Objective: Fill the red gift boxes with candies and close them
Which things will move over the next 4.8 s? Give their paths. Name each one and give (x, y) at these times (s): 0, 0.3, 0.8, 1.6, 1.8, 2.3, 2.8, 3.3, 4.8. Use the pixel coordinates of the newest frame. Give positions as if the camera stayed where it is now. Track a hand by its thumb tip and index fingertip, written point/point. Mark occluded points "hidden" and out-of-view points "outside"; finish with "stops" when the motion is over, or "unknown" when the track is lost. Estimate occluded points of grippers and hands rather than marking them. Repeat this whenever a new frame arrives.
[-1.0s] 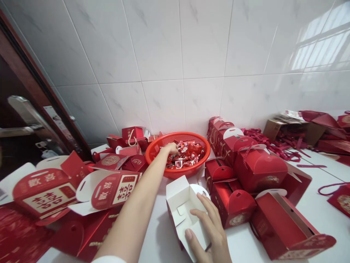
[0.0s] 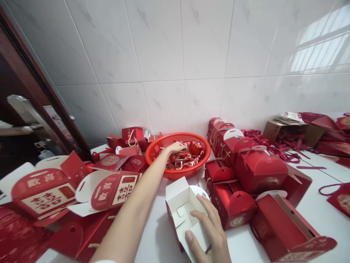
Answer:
handful of red wrapped candies: hidden hidden (181, 158) (176, 179) (173, 186) (189, 191) (185, 213) (185, 213) hidden
left hand: (188, 147)/(186, 146) (188, 152)/(187, 151) (193, 160)/(190, 158) (206, 173)/(199, 177) (194, 184)/(189, 186) (202, 161)/(202, 169) (196, 174)/(198, 175) (176, 188)/(182, 179) (180, 203)/(188, 189)
right hand: (190, 229)/(190, 216) (190, 230)/(190, 216) (190, 230)/(190, 216) (186, 220)/(190, 208) (187, 221)/(189, 210) (188, 220)/(199, 195) (187, 218)/(204, 191) (189, 221)/(211, 192) (194, 213)/(197, 194)

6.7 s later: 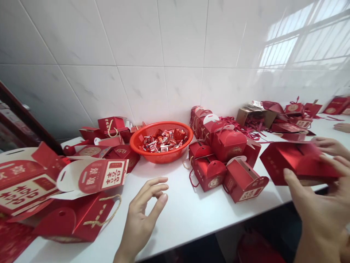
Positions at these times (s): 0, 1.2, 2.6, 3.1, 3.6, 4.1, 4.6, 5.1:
red gift box with double-happiness label: (96, 178) (107, 178) (171, 190) (164, 186) (165, 187) stops
left hand: (163, 194)/(167, 192) (109, 182)/(111, 179) (164, 187)/(164, 171) (163, 154)/(163, 146) (169, 150)/(176, 141) (173, 131)/(170, 133) (174, 131)/(170, 136) (179, 149)/(182, 145)

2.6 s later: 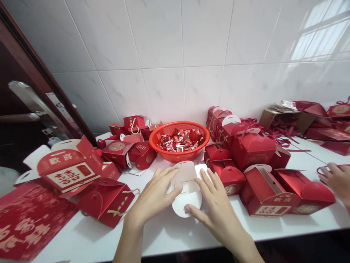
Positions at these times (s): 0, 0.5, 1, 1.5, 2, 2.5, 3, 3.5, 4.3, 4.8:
red gift box with double-happiness label: (186, 190) (180, 184) (181, 184) (181, 185) stops
left hand: (180, 186)/(180, 170) (181, 153)/(181, 146) (184, 149)/(192, 141) (190, 130)/(187, 133) (191, 131)/(186, 135) (195, 150)/(198, 146) (194, 143)/(188, 145) (191, 144)/(197, 140) (190, 131)/(187, 135) (187, 138)/(187, 139)

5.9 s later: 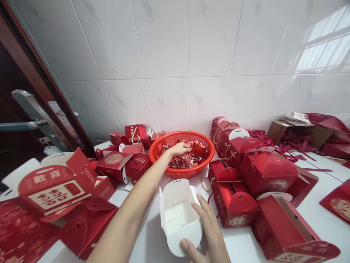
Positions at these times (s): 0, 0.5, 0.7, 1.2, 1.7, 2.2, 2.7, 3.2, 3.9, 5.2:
red gift box with double-happiness label: (181, 215) (189, 206) (190, 207) (189, 209) (191, 212) (191, 205) (189, 216) (190, 213) (189, 223) hidden
handful of red wrapped candies: (182, 154) (195, 170) (190, 188) (188, 210) (188, 210) (188, 210) hidden hidden hidden hidden
left hand: (196, 149)/(190, 153) (206, 159)/(205, 161) (210, 176)/(201, 182) (207, 170)/(197, 180) (186, 177)/(188, 176) (175, 190)/(187, 177) (181, 178)/(189, 173) (185, 188)/(178, 170) (189, 209)/(191, 200) unknown
right hand: (183, 238)/(192, 206) (193, 222)/(204, 197) (195, 221)/(211, 194) (194, 221)/(210, 195) (195, 226)/(205, 203) (200, 223)/(206, 203) (187, 235)/(190, 212) (185, 244)/(206, 204) (185, 226)/(200, 194) unknown

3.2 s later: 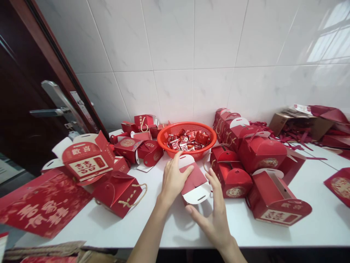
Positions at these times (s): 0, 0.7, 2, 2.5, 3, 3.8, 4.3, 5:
red gift box with double-happiness label: (193, 181) (192, 188) hidden (318, 193) (310, 195) stops
red gift box with gold rope handle: (117, 194) (117, 194) hidden (138, 183) (171, 182) (193, 196) (190, 197) (191, 191)
left hand: (189, 166)/(183, 151) (192, 179)/(194, 174) unknown
right hand: (189, 201)/(206, 174) (189, 191)/(201, 169) unknown

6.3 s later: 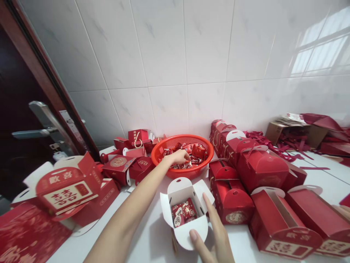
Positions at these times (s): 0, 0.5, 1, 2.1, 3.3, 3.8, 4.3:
red gift box with gold rope handle: (185, 214) (183, 214) (188, 208) (190, 205) (187, 218) (193, 217) (191, 227)
red wrapped candy: hidden (183, 161) (189, 172) hidden hidden hidden hidden
left hand: (187, 162)/(190, 163) (190, 162)/(188, 160) (188, 164)/(188, 171) (183, 201)/(186, 180) (181, 217)/(185, 213) (181, 219)/(174, 194) (186, 228)/(179, 198)
right hand: (194, 228)/(205, 196) (194, 225)/(203, 196) (196, 221)/(208, 193) (196, 224)/(207, 191) (185, 229)/(191, 203) (191, 232)/(206, 204) (190, 248)/(200, 218)

